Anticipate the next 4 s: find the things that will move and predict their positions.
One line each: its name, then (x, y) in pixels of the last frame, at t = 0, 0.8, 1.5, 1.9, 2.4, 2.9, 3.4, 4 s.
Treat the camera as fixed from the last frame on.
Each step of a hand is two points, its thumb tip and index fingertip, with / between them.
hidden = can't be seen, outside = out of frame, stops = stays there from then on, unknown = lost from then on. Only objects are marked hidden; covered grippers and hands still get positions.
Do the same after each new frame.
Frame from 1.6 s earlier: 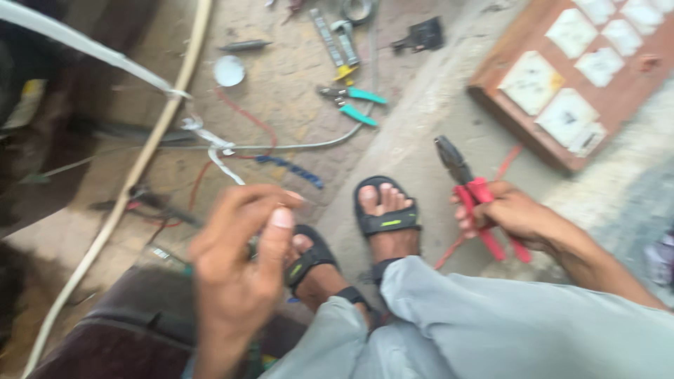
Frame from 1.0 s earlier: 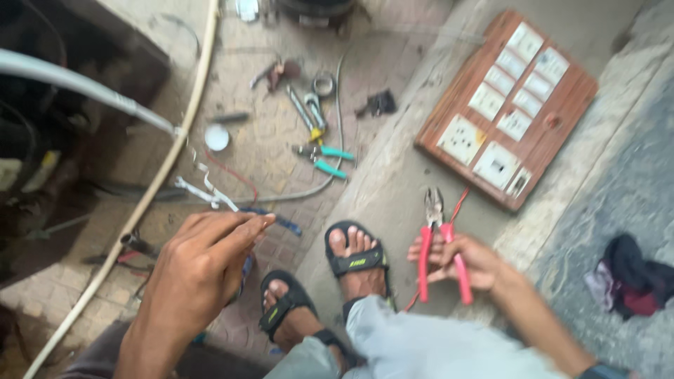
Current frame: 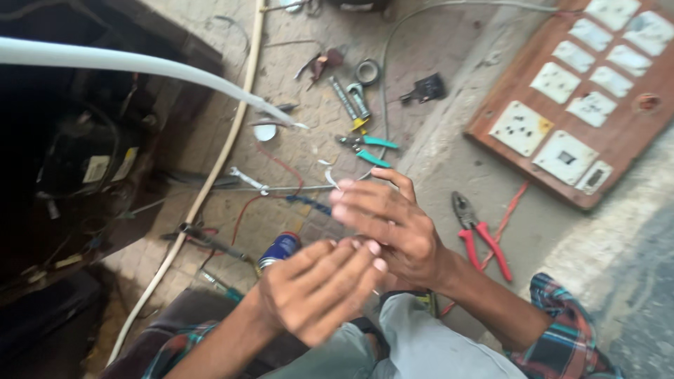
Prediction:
white tube with thin copper capillary end: (179, 71) (197, 83) (117, 117) (99, 125) (74, 107) (74, 88) (45, 89) (69, 67)
left hand: (362, 274)/(370, 259) (360, 284)/(375, 269) (356, 256)/(353, 237) (342, 246)/(342, 233) (327, 236)/(327, 228) (294, 228)/(309, 220) (263, 281)/(261, 252) (253, 307)/(239, 285)
right hand: (355, 243)/(346, 212) (346, 258)/(345, 228) (342, 245)/(340, 231) (333, 244)/(328, 233) (327, 238)/(320, 217) (321, 242)/(321, 237) (313, 255)/(306, 239) (298, 266)/(303, 256)

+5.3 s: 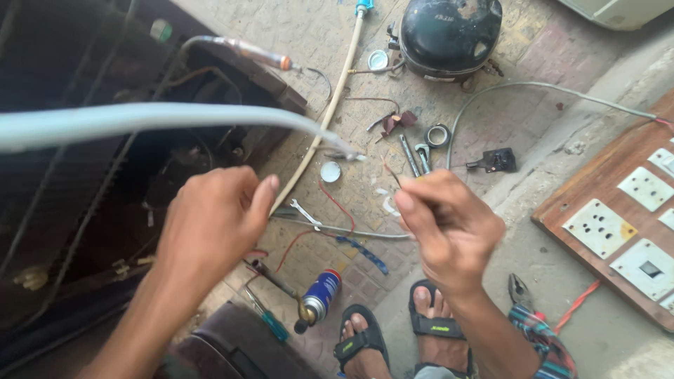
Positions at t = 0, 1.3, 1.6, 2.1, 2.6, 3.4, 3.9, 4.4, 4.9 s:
white tube with thin copper capillary end: (216, 114) (175, 108) (178, 108) (180, 109) (182, 107) (179, 97) (176, 93) (183, 95) (157, 92)
copper filter drier: (261, 55) (248, 26) (252, 25) (257, 27) (261, 27) (246, 30) (241, 39) (248, 38) (234, 30)
left hand: (276, 185)/(260, 198) (246, 54)/(270, 74) (246, 55)/(270, 76) (245, 54)/(267, 73) (249, 51)/(269, 72) (251, 54)/(262, 63) (251, 53)/(261, 62) (249, 52)/(263, 63) (241, 44)/(262, 53)
right hand: (403, 203)/(408, 190) (324, 99)/(320, 89) (326, 104)/(321, 94) (327, 105)/(324, 95) (329, 105)/(326, 95) (299, 87)/(302, 80) (297, 79)/(294, 71) (298, 85)/(292, 84) (305, 84)/(301, 73)

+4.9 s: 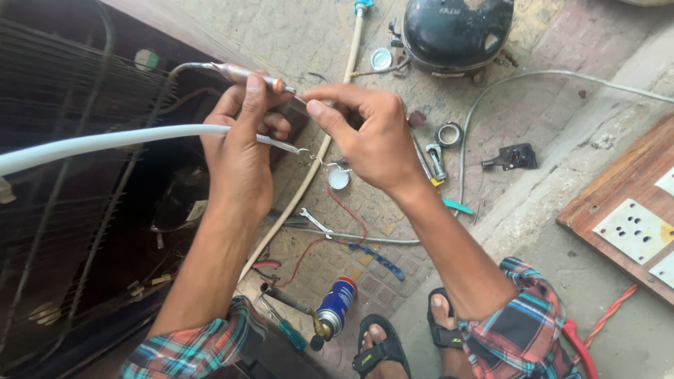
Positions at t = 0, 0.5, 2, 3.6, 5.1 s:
white tube with thin copper capillary end: (177, 131) (14, 130) (134, 110) (143, 92) (139, 74)
copper filter drier: (252, 78) (268, 81) hidden hidden hidden
left hand: (251, 78)/(271, 83) (276, 134)/(272, 89) (269, 70)/(265, 75) (275, 61)/(267, 65) unknown
right hand: (314, 109)/(310, 98) (325, 104)/(316, 88) (309, 82)/(319, 87) (327, 74)/(336, 101) (323, 64)/(339, 95)

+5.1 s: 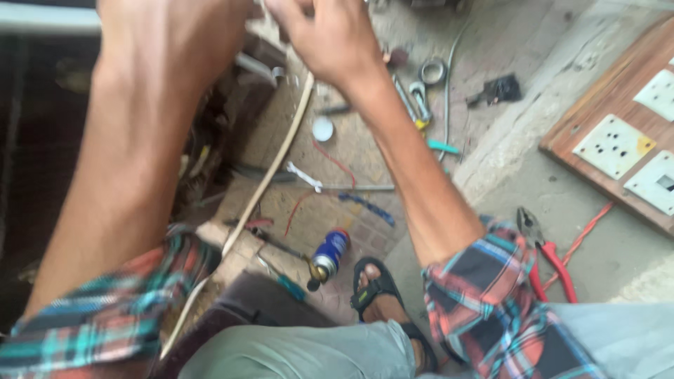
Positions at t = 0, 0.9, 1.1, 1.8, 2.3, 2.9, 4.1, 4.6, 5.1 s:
white tube with thin copper capillary end: (79, 19) (163, 70) (183, 90) (206, 110) (185, 123) (142, 116) (184, 104) (186, 111) (151, 76)
right hand: (277, 2)/(299, 37) (419, 122)/(404, 139) (454, 199)/(428, 210) (504, 304)/(464, 300) (479, 284)/(448, 273) (443, 255)/(420, 248) (502, 301)/(451, 291) (486, 261)/(455, 257) (350, 55)/(344, 45)

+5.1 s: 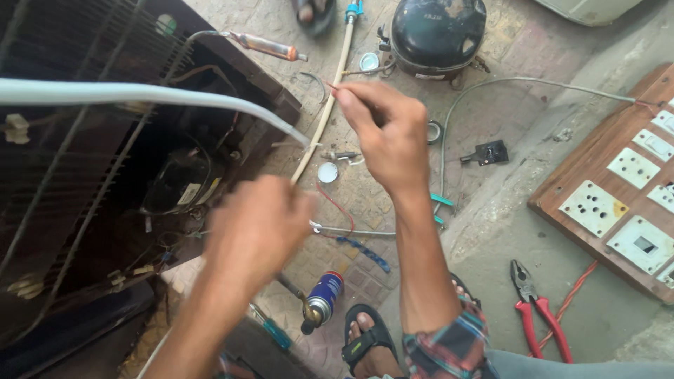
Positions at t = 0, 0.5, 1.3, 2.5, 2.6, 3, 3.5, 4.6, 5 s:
white tube with thin copper capillary end: (195, 98) (180, 100) (170, 105) (174, 89) (180, 90) (213, 89) (231, 86) (232, 63) (242, 61)
copper filter drier: (268, 46) (268, 46) (234, 49) (226, 60) (225, 58) (232, 58) (247, 63) (250, 42) (250, 51)
left hand: (304, 193)/(295, 216) (245, 82)/(245, 67) (241, 50)/(250, 54) (238, 44)/(248, 63) (236, 43)/(246, 60) (237, 41)/(242, 56) (248, 49)/(253, 54) (227, 59)/(237, 52) (230, 30)/(248, 55)
right hand: (346, 98)/(342, 91) (317, 73)/(311, 66) (304, 75)/(300, 69) (284, 70)/(283, 79) (286, 72)/(285, 84) (280, 68)/(282, 79) (276, 65)/(281, 69) (293, 56)/(294, 61) (283, 55)/(294, 60)

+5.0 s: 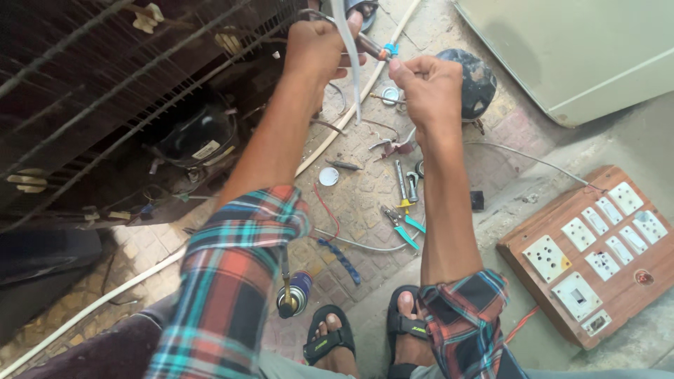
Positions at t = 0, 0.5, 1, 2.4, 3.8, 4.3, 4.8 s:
white tube with thin copper capillary end: (350, 47) (367, 47) (339, 67) (371, 106) (400, 117) (350, 141) (361, 146)
copper filter drier: (365, 43) (361, 41) (363, 58) (363, 58) (363, 58) hidden hidden
left hand: (358, 17)/(355, 44) (349, 17)/(353, 38) (341, 181)/(329, 180) (485, 267)/(480, 235) (509, 233)/(501, 232) (431, 197)/(417, 202) (459, 212)/(423, 214)
right hand: (392, 60)/(394, 67) (451, 88)/(436, 93) (500, 186)/(467, 193) (493, 227)/(480, 240) (437, 183)/(421, 174) (443, 182)/(427, 162) (445, 161)/(441, 139)

